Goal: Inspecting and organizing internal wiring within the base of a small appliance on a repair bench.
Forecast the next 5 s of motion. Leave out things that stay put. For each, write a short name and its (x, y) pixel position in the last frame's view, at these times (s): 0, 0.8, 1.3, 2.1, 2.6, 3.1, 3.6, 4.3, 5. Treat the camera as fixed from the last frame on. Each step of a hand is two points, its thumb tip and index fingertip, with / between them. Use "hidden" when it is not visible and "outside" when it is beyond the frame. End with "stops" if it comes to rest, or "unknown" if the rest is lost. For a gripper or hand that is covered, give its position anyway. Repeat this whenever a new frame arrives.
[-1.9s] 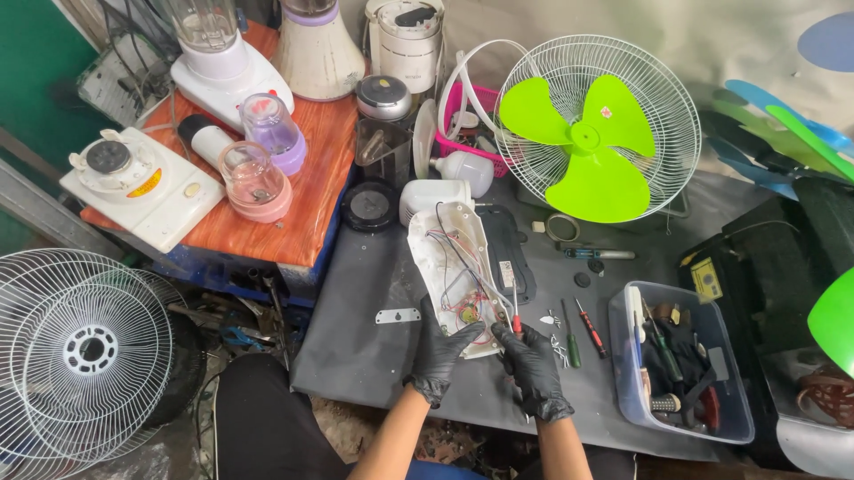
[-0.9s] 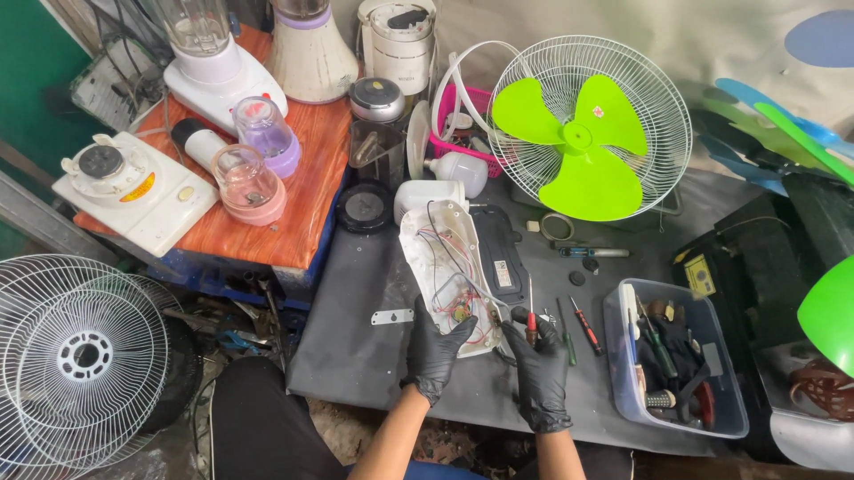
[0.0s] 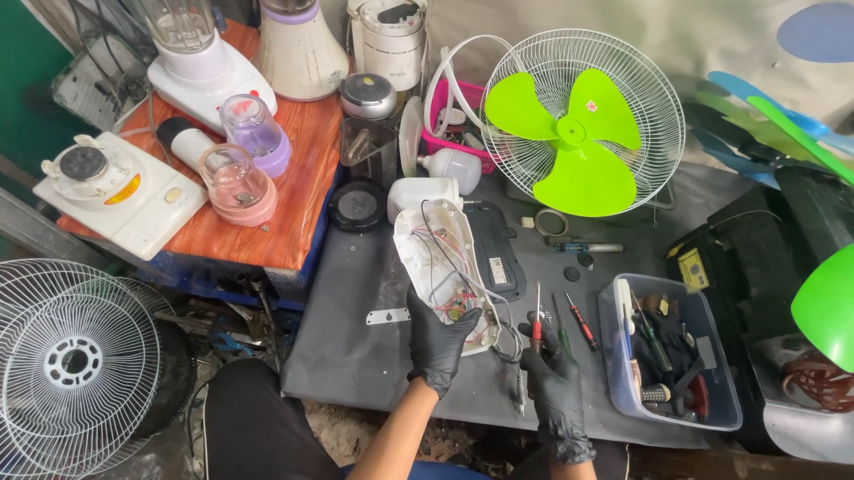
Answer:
white fan base with exposed wiring: (442, 273) (451, 275) (449, 275) (452, 277) (457, 279) (455, 281) (462, 289) stops
red-handled screwdriver: (538, 327) (529, 353) (521, 355) (521, 353) (519, 343) (511, 336) (514, 337) (520, 341) (519, 343)
left hand: (475, 308)/(415, 274) (472, 317)/(423, 274) (478, 321)/(431, 271) (477, 320)/(428, 272) (474, 316)/(442, 275) (477, 316)/(463, 288) (476, 319)/(467, 294) stops
right hand: (529, 357)/(529, 320) (533, 375)/(535, 353) (526, 373)/(533, 353) (527, 379)/(526, 349) (529, 373)/(518, 359) (511, 349)/(508, 336) (515, 343)/(529, 379) (516, 350)/(534, 373) (513, 356)/(529, 374)

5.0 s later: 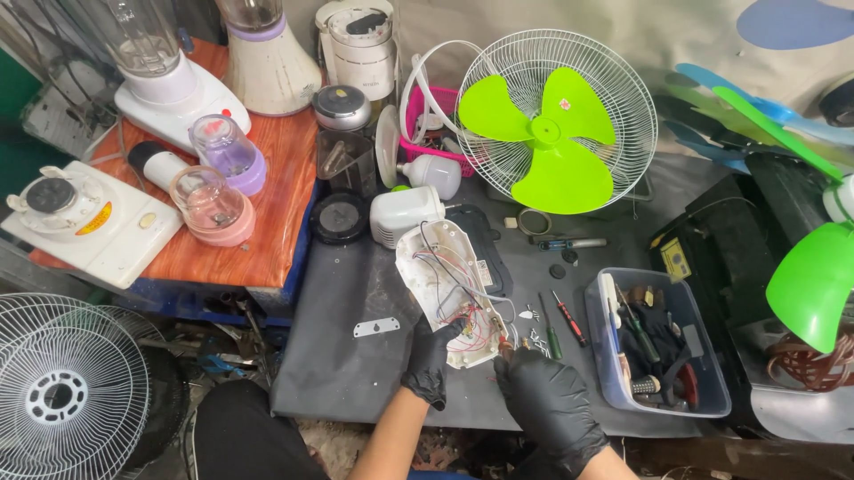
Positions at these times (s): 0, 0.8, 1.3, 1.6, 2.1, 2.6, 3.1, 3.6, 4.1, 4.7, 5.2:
right hand: (500, 359)/(517, 376) (505, 349)/(523, 365) (513, 349)/(533, 366) (517, 348)/(540, 381) (491, 351)/(512, 377) (502, 348)/(527, 352) (508, 347)/(515, 357) (511, 332)/(537, 356) (503, 343)/(523, 366) (505, 360)/(512, 375) (509, 353)/(526, 383)

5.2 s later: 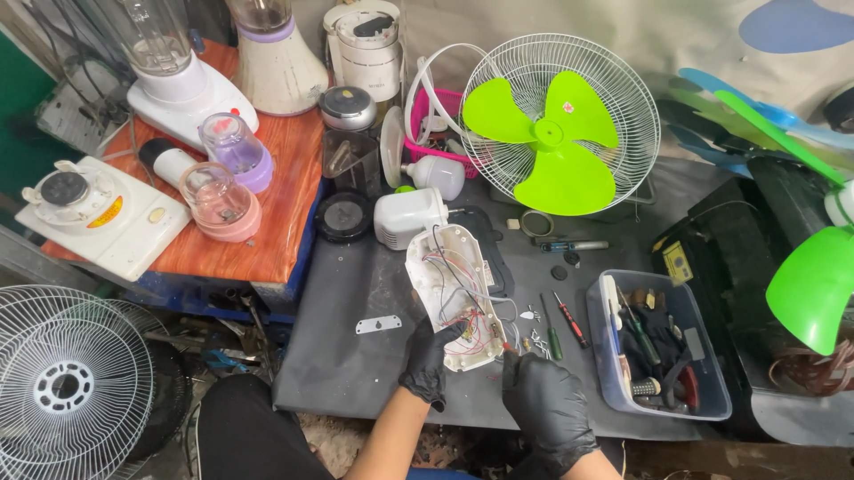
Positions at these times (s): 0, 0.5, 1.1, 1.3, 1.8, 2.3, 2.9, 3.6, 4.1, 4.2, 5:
right hand: (508, 352)/(524, 382) (505, 353)/(520, 369) (507, 342)/(526, 365) (509, 346)/(521, 354) (509, 342)/(529, 369) (519, 353)/(519, 352) (515, 345)/(524, 359) (508, 349)/(513, 356) (505, 345)/(522, 362) stops

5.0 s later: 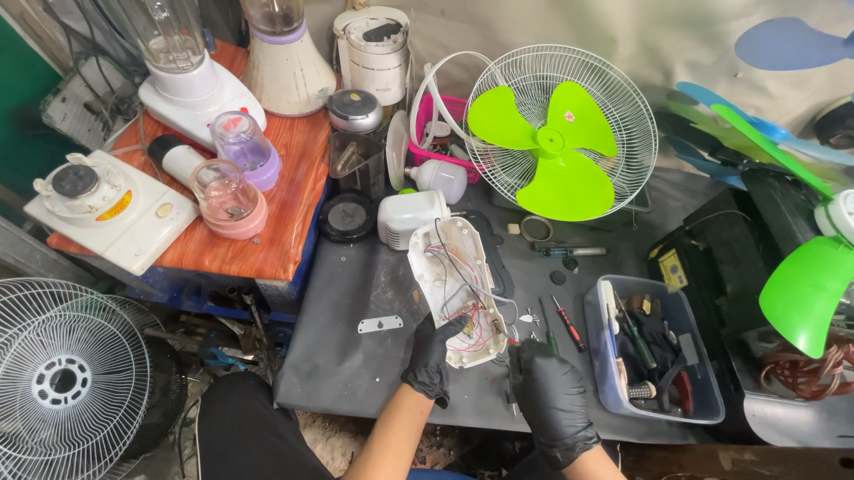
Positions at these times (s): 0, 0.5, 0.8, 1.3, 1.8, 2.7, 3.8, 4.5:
white fan base with exposed wiring: (455, 289) (453, 290) (455, 288) (455, 286) (453, 287) (450, 287) (403, 300) (397, 301)
red-handled screwdriver: (514, 343) (511, 339) (511, 339) (515, 340) (517, 341) (524, 345) (462, 296) (450, 306)
left hand: (467, 317)/(461, 297) (465, 317)/(460, 297) (467, 316)/(461, 296) (466, 315)/(459, 295) (466, 314)/(459, 294) (463, 314)/(457, 296) (412, 328)/(374, 299) (410, 328)/(383, 302)
right hand: (515, 346)/(525, 362) (508, 342)/(525, 355) (514, 344)/(521, 358) (520, 346)/(536, 364) (529, 355)/(520, 345) (539, 367)/(535, 355) (465, 309)/(469, 300) (482, 321)/(481, 308)

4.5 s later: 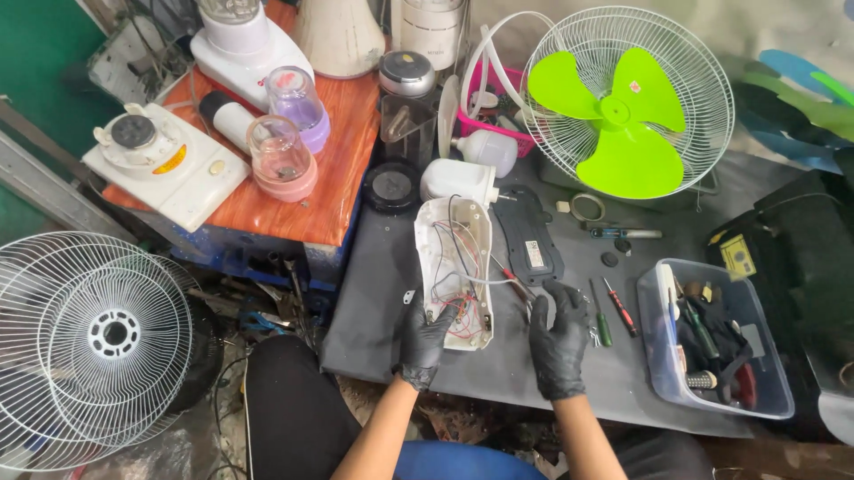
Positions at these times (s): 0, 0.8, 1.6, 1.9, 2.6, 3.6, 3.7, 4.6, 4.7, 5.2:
white fan base with exposed wiring: (454, 272) (479, 268) stops
left hand: (467, 300)/(438, 272) (498, 331)/(473, 279) (502, 328)/(477, 271) (502, 329)/(480, 273) (503, 325)/(480, 271) (501, 324)/(482, 271) (502, 324)/(486, 276) (497, 324)/(482, 276) stops
right hand: (543, 298)/(542, 285) (517, 325)/(520, 320) (530, 315)/(522, 299) (531, 318)/(525, 298) (539, 316)/(531, 298) (522, 313)/(532, 306) (531, 314)/(530, 306) (540, 307)/(535, 299) (541, 311)/(534, 305) (555, 315)/(540, 310)

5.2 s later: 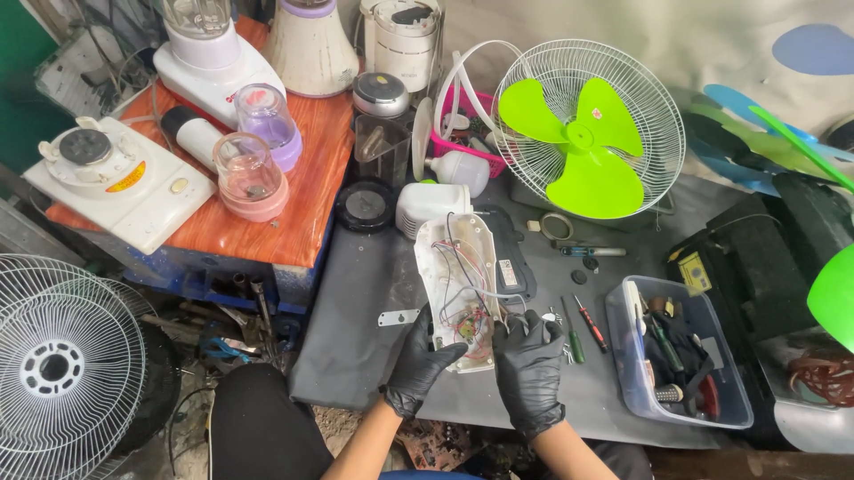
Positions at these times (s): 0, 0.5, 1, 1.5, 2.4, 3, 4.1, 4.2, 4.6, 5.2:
right hand: (527, 333)/(512, 329) (521, 335)/(507, 328) (514, 333)/(505, 324) (520, 328)/(510, 312) (508, 326)/(514, 319) (504, 334)/(504, 331) (514, 330)/(504, 319) stops

